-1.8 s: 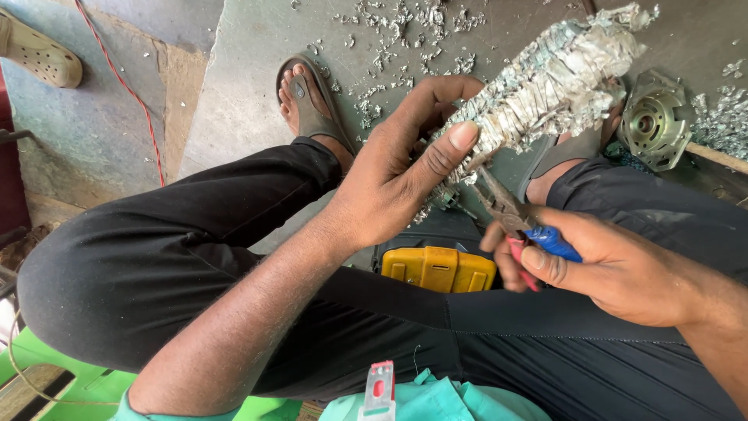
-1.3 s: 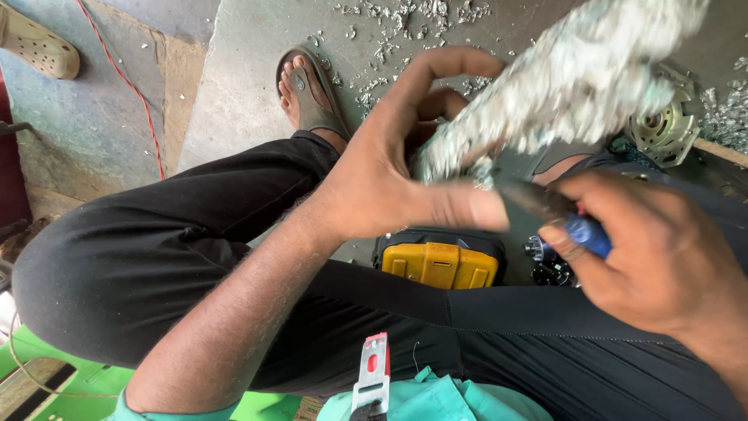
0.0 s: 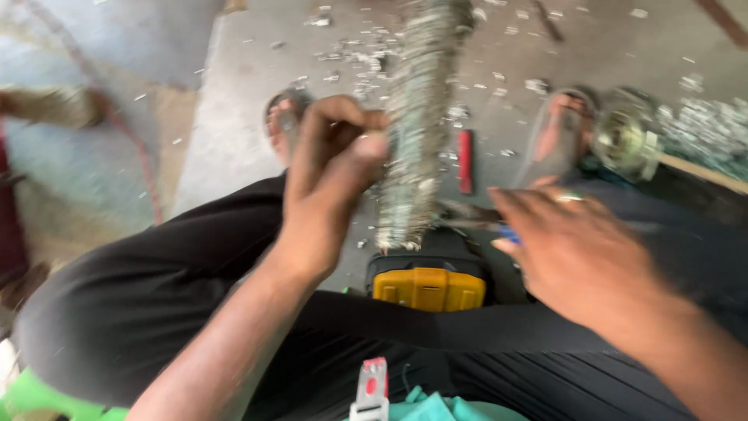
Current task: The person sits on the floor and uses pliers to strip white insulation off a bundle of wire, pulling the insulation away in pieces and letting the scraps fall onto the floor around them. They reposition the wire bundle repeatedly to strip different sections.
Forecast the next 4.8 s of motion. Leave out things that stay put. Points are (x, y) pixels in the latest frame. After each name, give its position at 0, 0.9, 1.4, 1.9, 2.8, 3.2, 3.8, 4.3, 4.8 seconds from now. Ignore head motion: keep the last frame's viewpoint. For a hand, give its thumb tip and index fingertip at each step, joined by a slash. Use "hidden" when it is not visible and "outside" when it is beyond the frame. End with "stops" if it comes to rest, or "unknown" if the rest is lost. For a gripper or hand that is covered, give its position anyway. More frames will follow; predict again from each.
tube bundle covered in crumpled silvery-white material: (418, 117) (460, 151) (443, 131) (452, 149) (447, 144) (481, 160) (503, 184) (458, 173) (419, 204)
pliers with red and blue handles: (485, 219) (484, 235) (465, 261) (463, 276) (471, 294) (461, 293) (457, 301) (463, 272) (489, 258)
left hand: (374, 145)/(363, 126) (433, 198)/(443, 146) (402, 171)/(432, 138) (417, 189)/(447, 167) (409, 175)/(438, 143) (443, 208)/(458, 171) (471, 243)/(467, 191) (448, 188)/(467, 184) (432, 173)/(434, 97)
right hand: (507, 247)/(503, 189) (483, 261)/(479, 212) (480, 291)/(443, 270) (486, 303)/(444, 292) (490, 330)/(466, 312) (478, 322)/(460, 321) (466, 324)/(457, 338) (475, 297)/(462, 247) (481, 281)/(477, 254)

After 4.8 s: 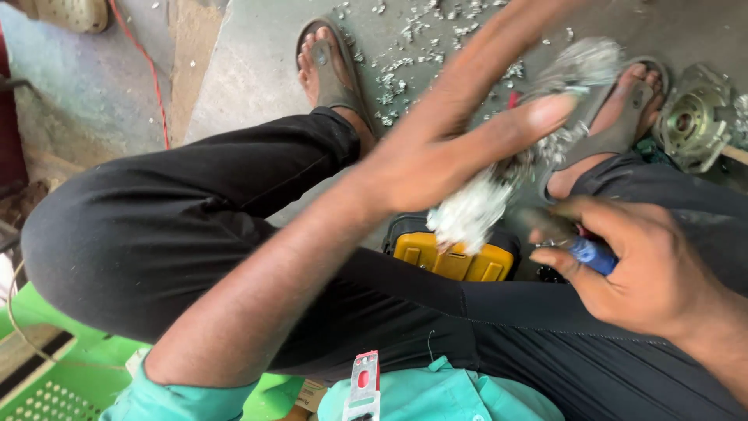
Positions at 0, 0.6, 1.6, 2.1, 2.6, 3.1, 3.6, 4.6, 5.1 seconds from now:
tube bundle covered in crumpled silvery-white material: (524, 150) (562, 96) (447, 201) (483, 140) (487, 135) (499, 153) (515, 173) (541, 107) (517, 129)
pliers with red and blue handles: (559, 232) (605, 163) (598, 164) (534, 193) (543, 205) (571, 212) (563, 255) (583, 186) (626, 162)
left hand: (574, 104)/(575, 7) (553, 99)/(536, 121) (490, 116)/(485, 214) (493, 83)/(506, 106) (470, 55)/(525, 123) (503, 87)/(536, 150) (503, 120)/(551, 134) (566, 120)/(530, 116) (553, 126)/(500, 111)
right hand: (544, 256)/(545, 226) (574, 199)/(576, 198) (579, 182)/(634, 122) (521, 216)/(497, 215) (536, 237)/(503, 211) (586, 246)/(514, 215) (597, 291)/(505, 271) (564, 219)/(556, 245) (652, 159)/(669, 131)

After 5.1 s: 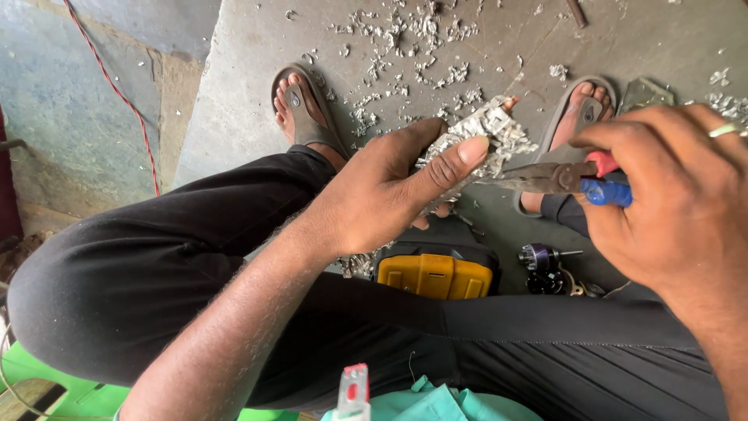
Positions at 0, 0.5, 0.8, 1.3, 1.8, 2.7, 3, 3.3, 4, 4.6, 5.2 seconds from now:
tube bundle covered in crumpled silvery-white material: (456, 158) (449, 206) (471, 177) (449, 178) (467, 197) (472, 225) (469, 231) (452, 217) (471, 181) (493, 180) (491, 171)
pliers with red and blue handles: (561, 178) (503, 249) (570, 214) (703, 157) (601, 155) (585, 159) (577, 166) (573, 183) (573, 207) (584, 204) (577, 207)
left hand: (474, 156)/(446, 141) (465, 171)/(489, 189) (470, 216)/(458, 138) (464, 203)/(453, 116) (489, 247)/(478, 118) (499, 245)/(463, 128) (498, 243)/(465, 126) (472, 248)/(472, 129) (477, 240)/(487, 113) (503, 236)/(496, 142) (506, 220)/(492, 118)
right hand: (582, 173)/(590, 148) (493, 263)/(438, 288) (582, 246)/(534, 220) (610, 194)/(617, 118) (637, 163)/(649, 63) (533, 190)/(612, 129) (602, 186)/(603, 147) (591, 201)/(576, 196) (573, 282)/(547, 273) (584, 234)/(566, 196) (553, 244)/(548, 232)

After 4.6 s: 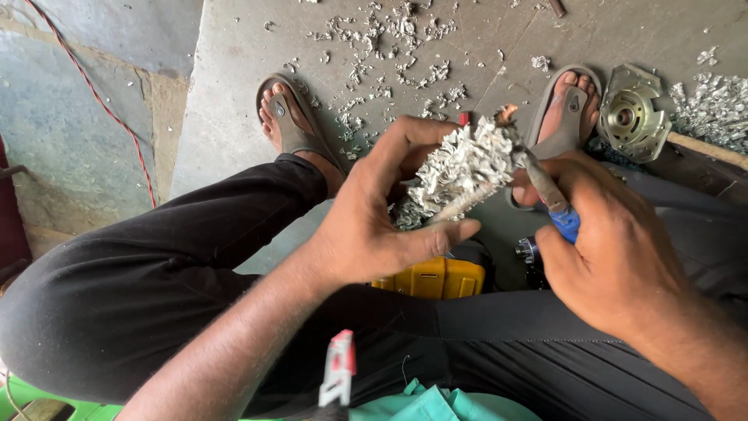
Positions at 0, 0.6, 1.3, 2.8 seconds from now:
tube bundle covered in crumpled silvery-white material: (452, 179) (448, 171) (463, 220) (445, 140)
pliers with red and blue handles: (552, 196) (545, 200) (580, 260) (508, 211)
left hand: (465, 233)/(452, 143) (468, 217)/(444, 120) (433, 187)/(483, 223) (446, 173)/(413, 115)
right hand: (553, 226)/(534, 190) (525, 237)/(518, 226) (614, 341)/(566, 329) (532, 282)/(472, 226)

